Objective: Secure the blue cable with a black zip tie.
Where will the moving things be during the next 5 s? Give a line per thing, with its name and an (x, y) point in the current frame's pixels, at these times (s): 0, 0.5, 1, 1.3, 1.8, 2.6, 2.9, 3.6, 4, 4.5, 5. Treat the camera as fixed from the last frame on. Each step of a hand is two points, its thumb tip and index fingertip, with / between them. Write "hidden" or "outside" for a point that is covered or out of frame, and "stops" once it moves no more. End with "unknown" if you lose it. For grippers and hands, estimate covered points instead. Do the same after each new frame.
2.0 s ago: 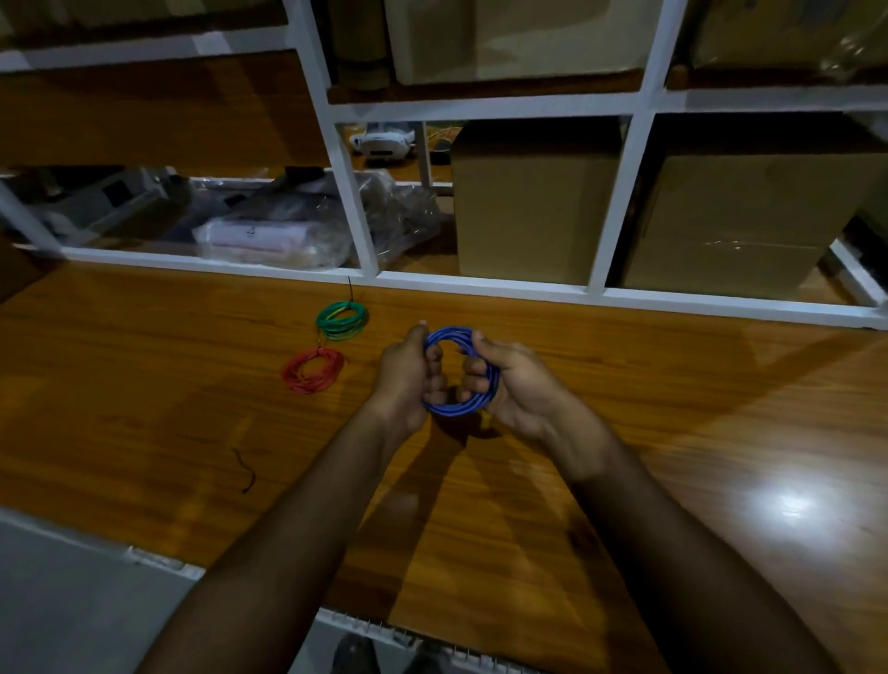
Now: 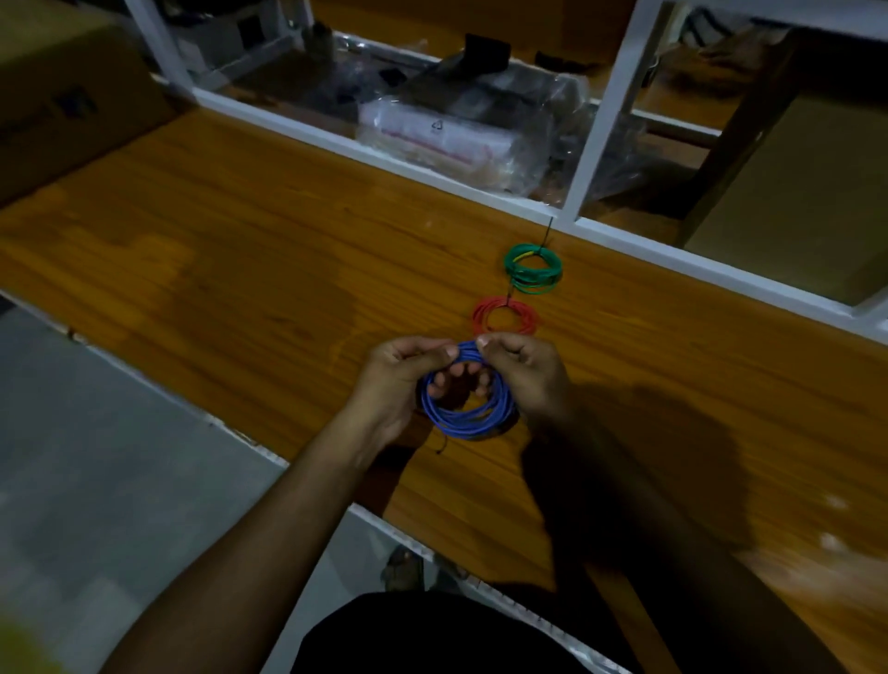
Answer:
blue coiled cable: (466, 392) (379, 355) (447, 363) (541, 362) (628, 386) (630, 384) (616, 358) (610, 344) stops
black zip tie: (444, 441) (485, 407) (530, 370) (592, 356) (686, 306) (658, 319) (703, 290) (676, 338) (663, 341) (663, 339) (651, 339)
left hand: (453, 354)/(455, 349) (363, 325)/(366, 322) (433, 329)/(436, 327) (530, 323)/(532, 323) (623, 342)/(623, 341) (619, 339)/(616, 336) (600, 315)/(595, 314) (597, 306)/(590, 304) (593, 306)/(589, 305) (590, 303)/(586, 303) (596, 306)/(592, 299)

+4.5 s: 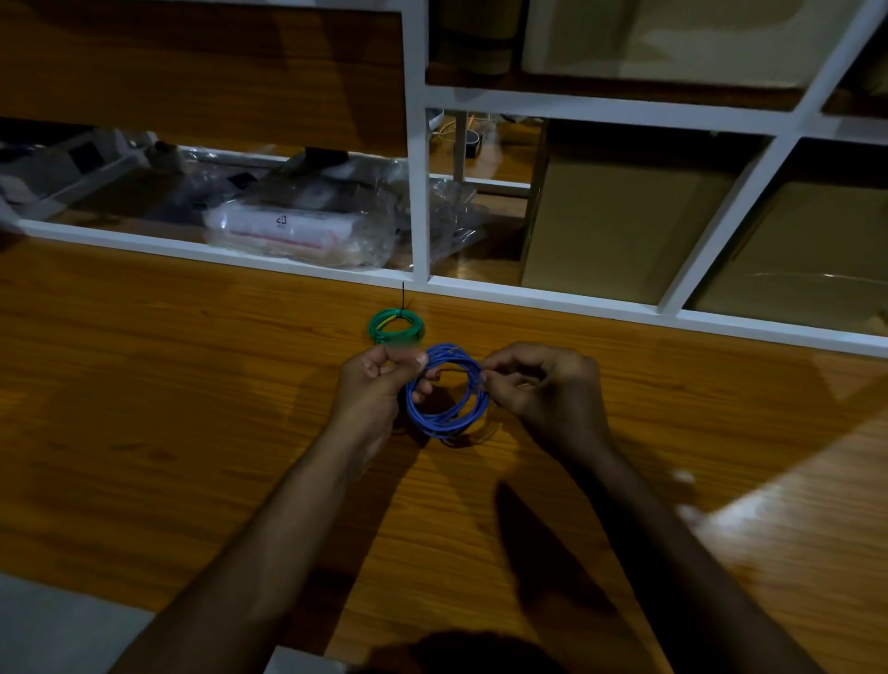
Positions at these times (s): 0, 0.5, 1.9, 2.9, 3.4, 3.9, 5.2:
blue coiled cable: (445, 391) (449, 394) (461, 404) (478, 394) (476, 401) (477, 405) (480, 411)
black zip tie: (472, 379) (458, 383) (452, 366) (461, 364) (458, 377) (469, 355) (466, 381)
left hand: (424, 358)/(422, 358) (429, 359)/(425, 354) (444, 373)/(449, 357) (456, 356)/(454, 336) (449, 359)/(458, 346) (453, 373)/(465, 356) (462, 373)/(480, 361)
right hand: (485, 374)/(480, 367) (481, 383)/(475, 371) (459, 383)/(465, 377) (469, 361)/(468, 354) (486, 387)/(475, 388) (469, 397)/(466, 383) (476, 425)/(466, 403)

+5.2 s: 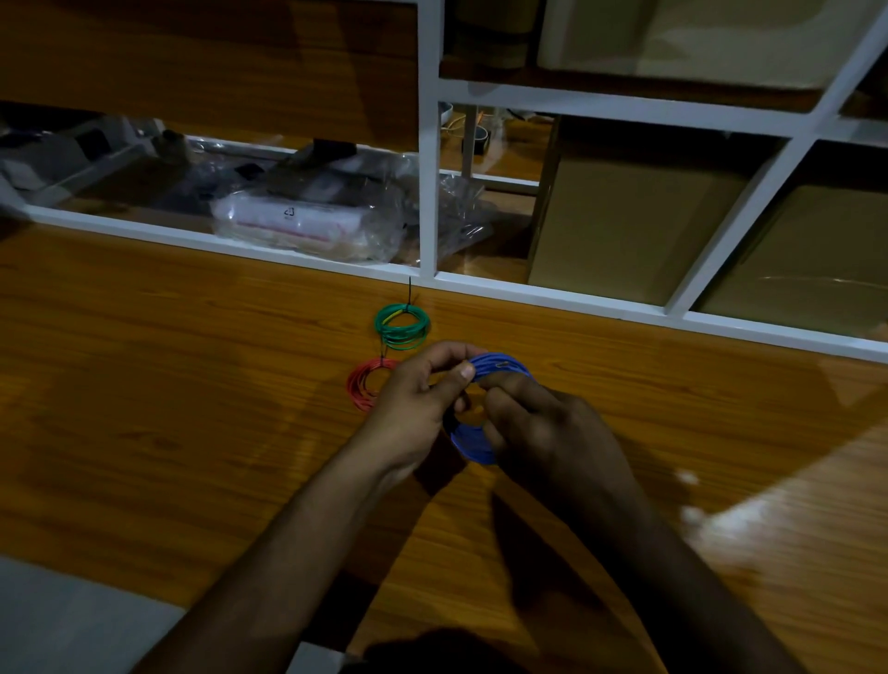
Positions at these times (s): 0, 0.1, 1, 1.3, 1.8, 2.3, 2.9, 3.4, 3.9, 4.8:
blue coiled cable: (488, 407) (489, 412) (488, 402) (486, 402) (493, 392) stops
black zip tie: (476, 377) (478, 372) (494, 330) (486, 336) (483, 340) (486, 344) (487, 344) (492, 346) stops
left hand: (471, 369)/(489, 357) (473, 374)/(491, 365) (475, 349)/(476, 328) (478, 347)/(484, 327) (477, 332)/(473, 307) (477, 330)/(477, 312) (475, 334)/(478, 312) (479, 334)/(481, 311) (481, 334)/(484, 310) (480, 328)/(479, 304)
right hand: (485, 421)/(476, 398) (479, 424)/(471, 404) (495, 339)/(497, 319) (491, 339)/(485, 329) (499, 334)/(494, 329) (493, 333)/(493, 325) (491, 330)/(495, 323) (495, 338)/(501, 331) (496, 333)/(501, 326) (503, 327)/(503, 326)

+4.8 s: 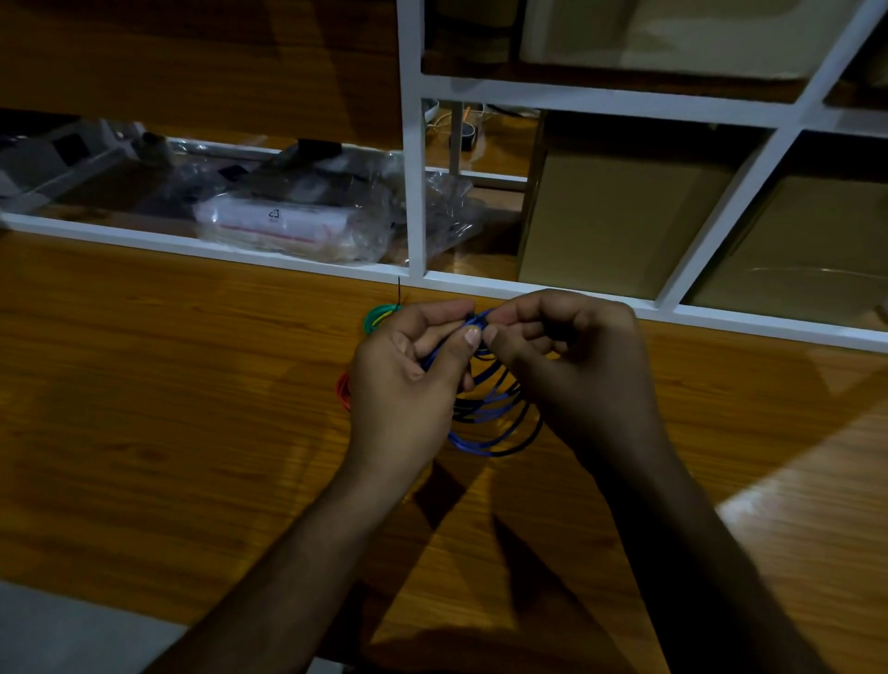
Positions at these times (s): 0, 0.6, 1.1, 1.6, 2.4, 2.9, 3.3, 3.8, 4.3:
blue coiled cable: (487, 391) (485, 392) (489, 392) (489, 391) (492, 396) (483, 398) (482, 401) (482, 409) (486, 414)
left hand: (467, 330)/(465, 306) (468, 330)/(473, 308) (472, 332)/(475, 307) (471, 330)/(475, 307) (482, 334)/(450, 267) (481, 343)/(452, 255) (481, 339)/(451, 252) (488, 348)/(466, 260) (493, 356)/(472, 263)
right hand: (490, 329)/(490, 328) (485, 334)/(488, 330) (490, 334)/(492, 332) (490, 332)/(492, 330) (487, 332)/(497, 314) (491, 334)/(483, 313) (482, 329)/(479, 299) (481, 338)/(488, 319) (489, 345)/(493, 333)

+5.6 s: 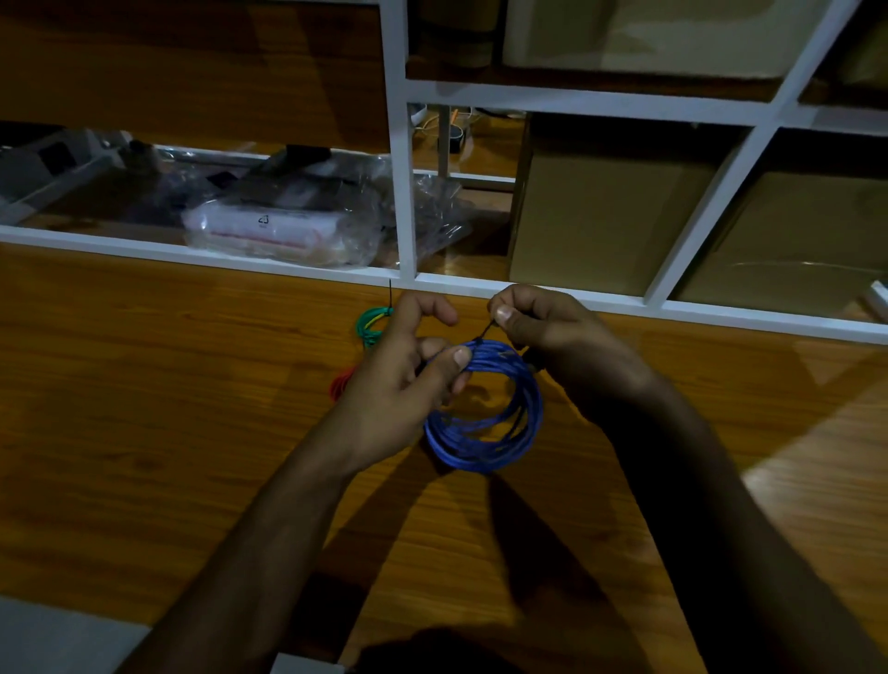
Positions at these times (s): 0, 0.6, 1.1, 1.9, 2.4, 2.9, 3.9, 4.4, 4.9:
blue coiled cable: (481, 406) (481, 406) (467, 404) (466, 396) (470, 409) (459, 431) (398, 430) (365, 444) (335, 483)
black zip tie: (486, 331) (481, 332) (459, 348) (471, 342) (475, 357) (473, 372) (405, 377) (372, 395) (348, 433)
left hand: (467, 350)/(460, 325) (463, 362)/(467, 349) (453, 366)/(457, 342) (456, 356)/(452, 341) (465, 367)/(458, 387) (463, 389)/(453, 409) (391, 388)/(389, 379) (336, 439)/(338, 411) (299, 474)/(305, 454)
right hand: (486, 309)/(495, 324) (497, 307)/(487, 318) (464, 333)/(462, 323) (474, 324)/(474, 324) (478, 340)/(479, 344) (472, 348)/(475, 352) (411, 418)/(401, 424) (380, 441)/(377, 424) (361, 465)/(370, 456)

